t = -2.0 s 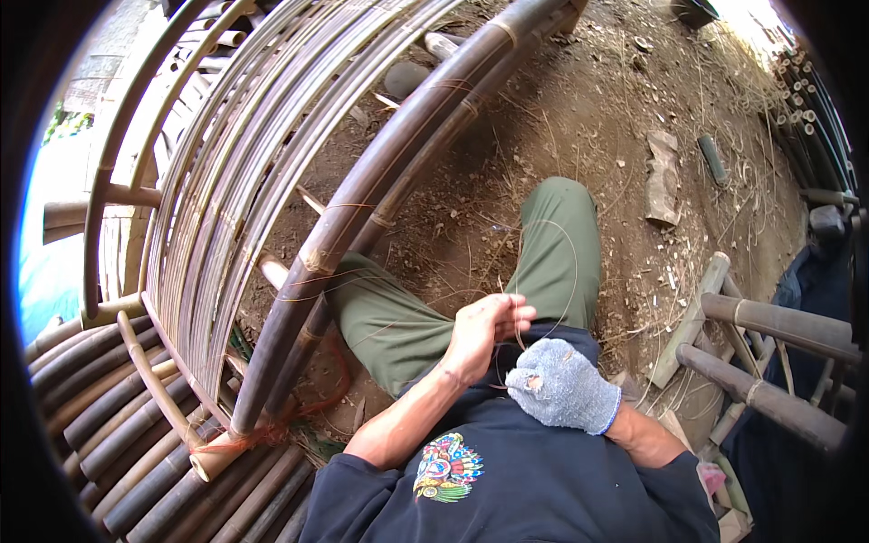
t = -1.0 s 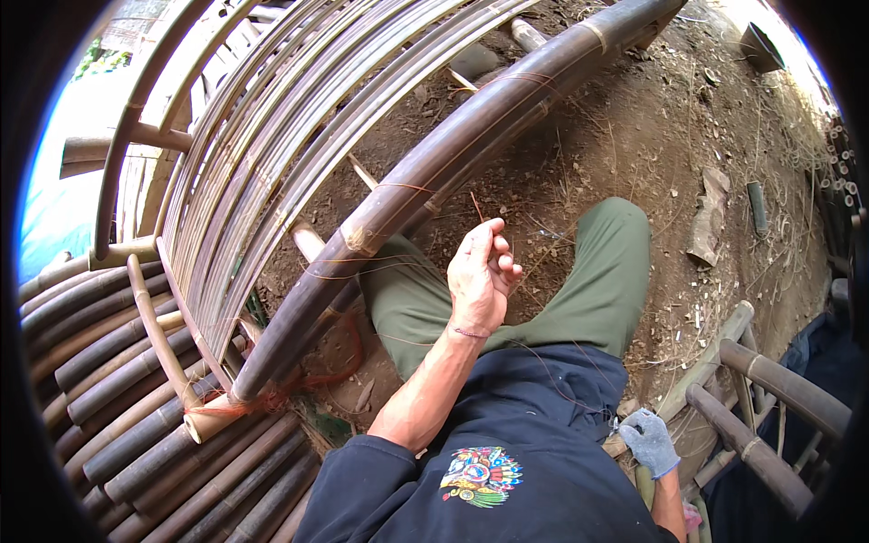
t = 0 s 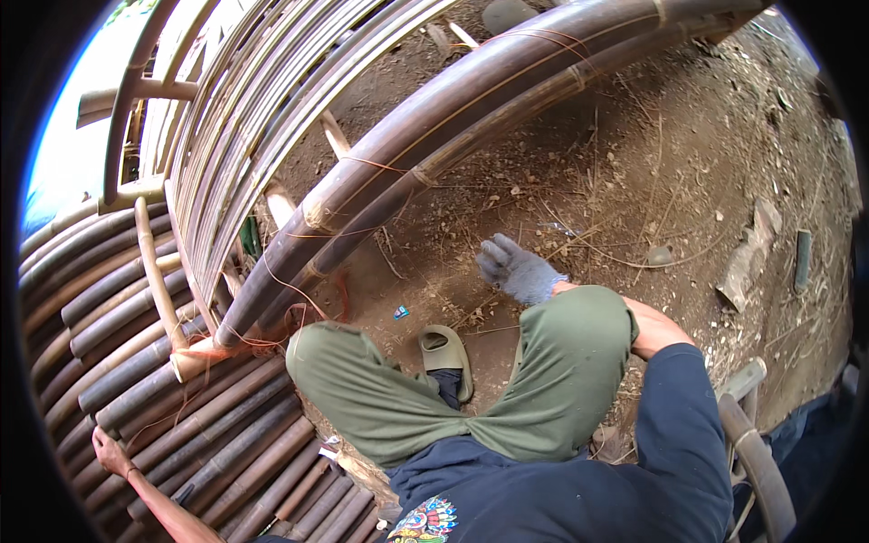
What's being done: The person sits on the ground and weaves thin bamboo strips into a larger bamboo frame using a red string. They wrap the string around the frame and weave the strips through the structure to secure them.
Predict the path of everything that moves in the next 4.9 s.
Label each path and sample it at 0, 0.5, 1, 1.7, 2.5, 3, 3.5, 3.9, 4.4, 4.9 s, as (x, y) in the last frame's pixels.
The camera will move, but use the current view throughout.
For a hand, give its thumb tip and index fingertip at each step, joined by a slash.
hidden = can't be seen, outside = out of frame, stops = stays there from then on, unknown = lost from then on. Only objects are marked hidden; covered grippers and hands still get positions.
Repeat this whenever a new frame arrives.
thin red string: (292, 319) (313, 319) (307, 158) (479, 181) (610, 71) outside (668, 60) (681, 30) (658, 6) outside
left hand: (95, 417)/(96, 417) (145, 325)/(147, 320) (302, 151)/(310, 154) (384, 99)/(389, 103) (368, 76)/(380, 79) outside outside outside/(631, 4) (661, 1)/(658, 10) outside
right hand: (519, 274)/(498, 260) (787, 243)/(784, 243) (645, 236)/(667, 260) (643, 216)/(648, 223) unknown

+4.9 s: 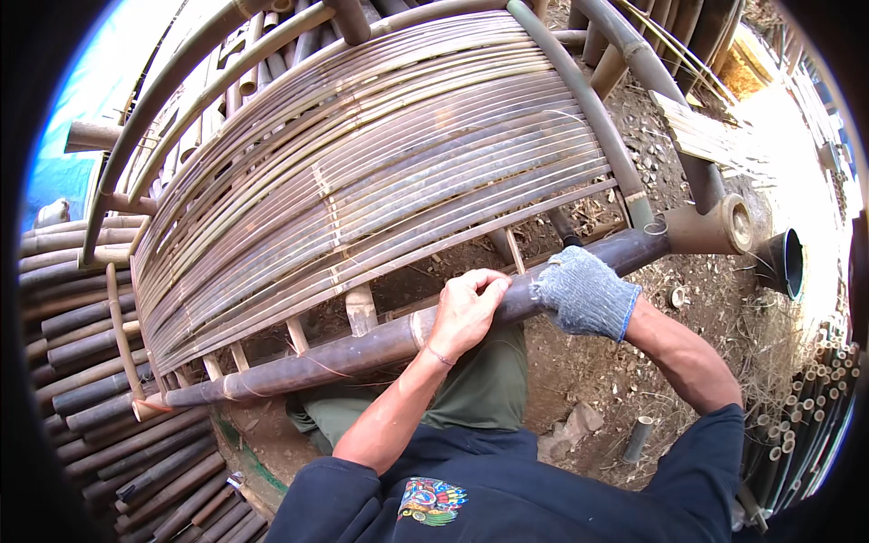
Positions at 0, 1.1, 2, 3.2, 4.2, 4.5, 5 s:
left hand: (507, 288)/(507, 285) (516, 276)/(516, 274) (511, 270)/(512, 272) (515, 313)/(510, 309) (508, 291)/(511, 286) (480, 298)/(480, 287) (519, 281)/(522, 273)
right hand: (550, 299)/(555, 294) (549, 265)/(546, 230) (697, 345)/(705, 338) (540, 255)/(548, 248) (547, 261)/(553, 257) (552, 258)/(562, 255) (535, 277)/(540, 272)

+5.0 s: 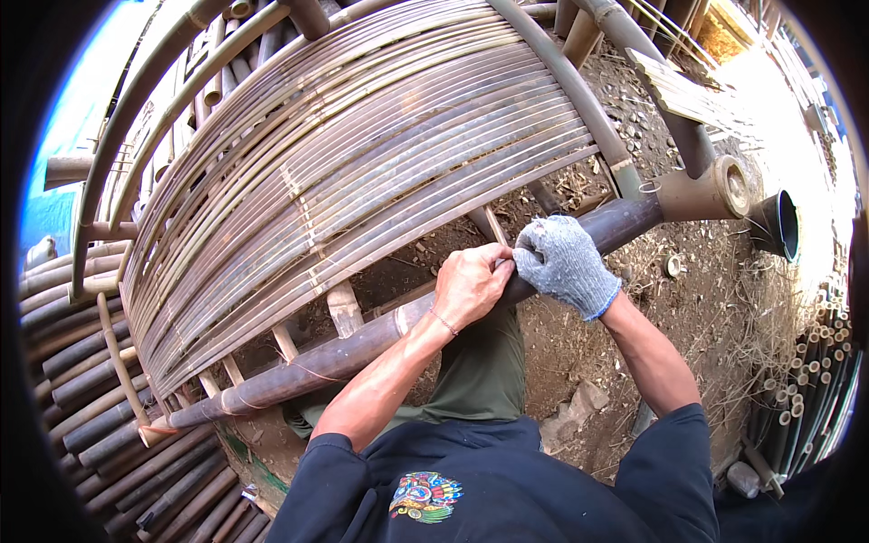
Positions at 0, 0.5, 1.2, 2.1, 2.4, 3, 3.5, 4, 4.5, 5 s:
thin red string: (513, 255) (506, 247) (508, 250) (499, 294) (420, 292) (571, 353) (430, 386) (556, 228) hidden hidden
thin bamboo strip: (338, 280) (338, 280) (338, 280) (338, 280) (338, 280) (338, 280) (338, 280) (338, 280) (308, 301) (334, 310)
left hand: (506, 264)/(508, 255) (501, 247)/(497, 244) (504, 250)/(503, 256) (465, 341)/(465, 343) (322, 269)/(329, 306) (470, 414)/(463, 406) (310, 414)/(303, 415) (264, 403)/(253, 388) (270, 335)/(262, 328) (285, 338)/(280, 340)
right hand: (522, 257)/(527, 252) (510, 258)/(515, 249) (514, 260)/(518, 245) (518, 236)/(521, 219) (460, 288)/(464, 279) (627, 348)/(601, 280) (613, 315)/(602, 290) (703, 276)/(710, 256) (657, 338)/(673, 325) (607, 250)/(620, 220)

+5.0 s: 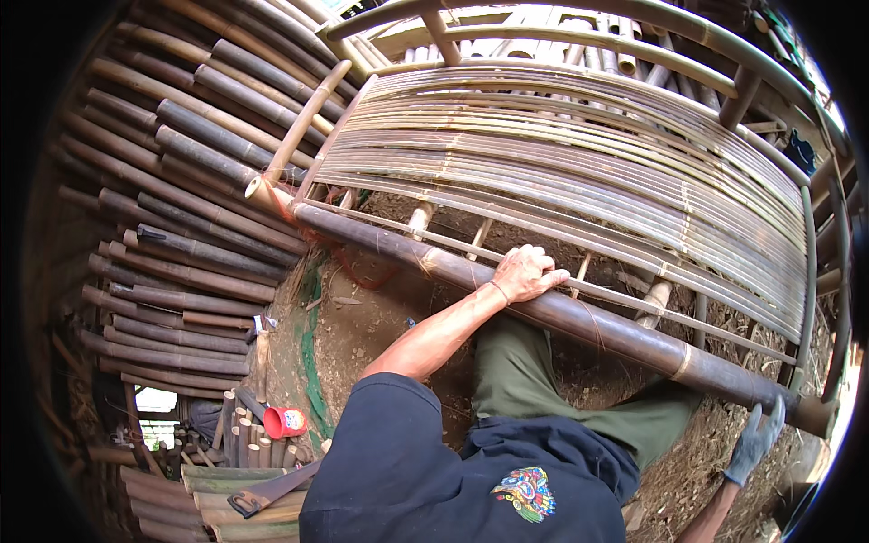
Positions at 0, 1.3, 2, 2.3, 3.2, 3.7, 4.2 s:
thin red string: hidden hidden hidden hidden hidden (779, 475) (724, 347)
thin bamboo strip: (625, 300) (635, 299) (629, 306) (629, 308) (610, 310) (592, 312) (592, 312)
left hand: (562, 277)/(545, 274) (498, 240)/(471, 240) (503, 259)/(481, 256) (494, 259)/(474, 255) (558, 290)/(565, 257) (770, 427)/(781, 412) (715, 344)/(717, 348)
right hand: (765, 409)/(782, 396) (753, 347)/(752, 352) (756, 354)/(754, 357) (761, 354)/(758, 357) (762, 410)/(772, 407) unknown

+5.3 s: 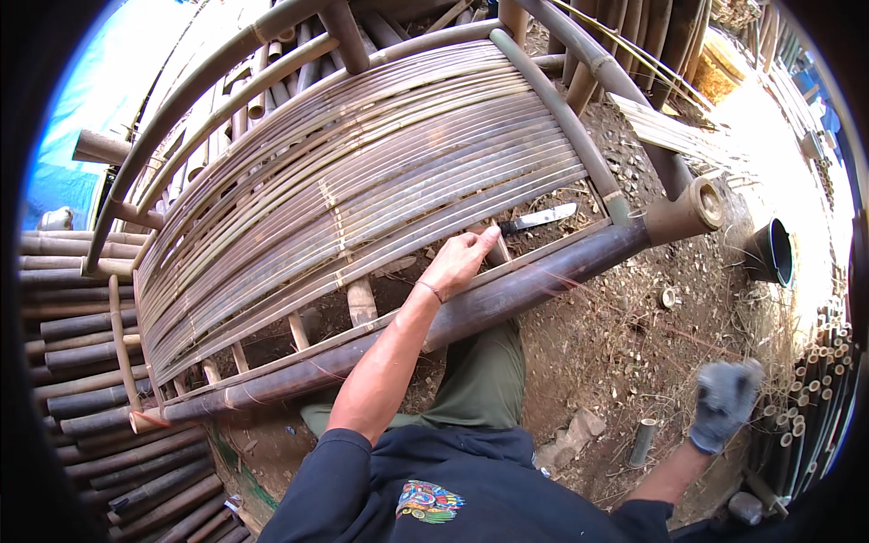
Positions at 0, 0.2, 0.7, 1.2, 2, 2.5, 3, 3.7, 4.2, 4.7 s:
thin red string: (631, 315) (563, 288) (531, 288) (552, 263) (517, 281) (517, 281) hidden hidden hidden hidden
thin red string: (323, 368) (323, 368) (323, 368) (323, 368) (323, 368) (323, 368) (316, 379) (320, 338) (349, 449) (381, 394)
left hand: (498, 232)/(489, 251) (484, 227)/(491, 242) (494, 230)/(501, 266) (507, 275)/(506, 281) (448, 303)/(433, 285) (306, 401)/(297, 378) (270, 348)/(275, 340) (316, 333)/(317, 333) (301, 329)/(305, 326) (332, 348)/(329, 341)
right hand: (745, 371)/(730, 371) (713, 388)/(727, 377) (530, 314)/(531, 326) (589, 250)/(599, 261) (613, 322)/(597, 323) (417, 408)/(444, 354) (400, 410)/(400, 403) (333, 326)/(337, 314) outside (487, 458)/(499, 435)

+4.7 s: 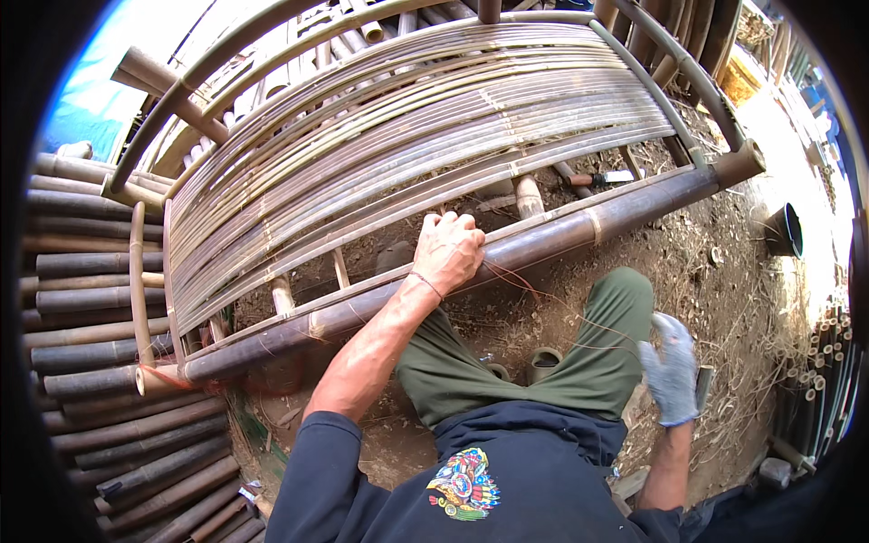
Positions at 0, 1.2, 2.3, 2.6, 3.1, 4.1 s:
thin red string: (543, 295) (475, 279) (425, 245) (480, 281) (472, 271) (506, 259)
thin red string: (272, 342) (272, 342) (272, 342) (272, 342) (272, 342) (405, 358)
left hand: (481, 251)/(476, 244) (737, 345)/(746, 329) (453, 260)/(445, 245) (456, 256)/(455, 256) (453, 254)/(444, 246) (505, 471)/(507, 464)
right hand: (649, 349)/(660, 320) (595, 306)/(607, 279) (470, 208)/(472, 238) (506, 275)/(522, 274) (526, 309)/(523, 305) (386, 335)/(386, 345)

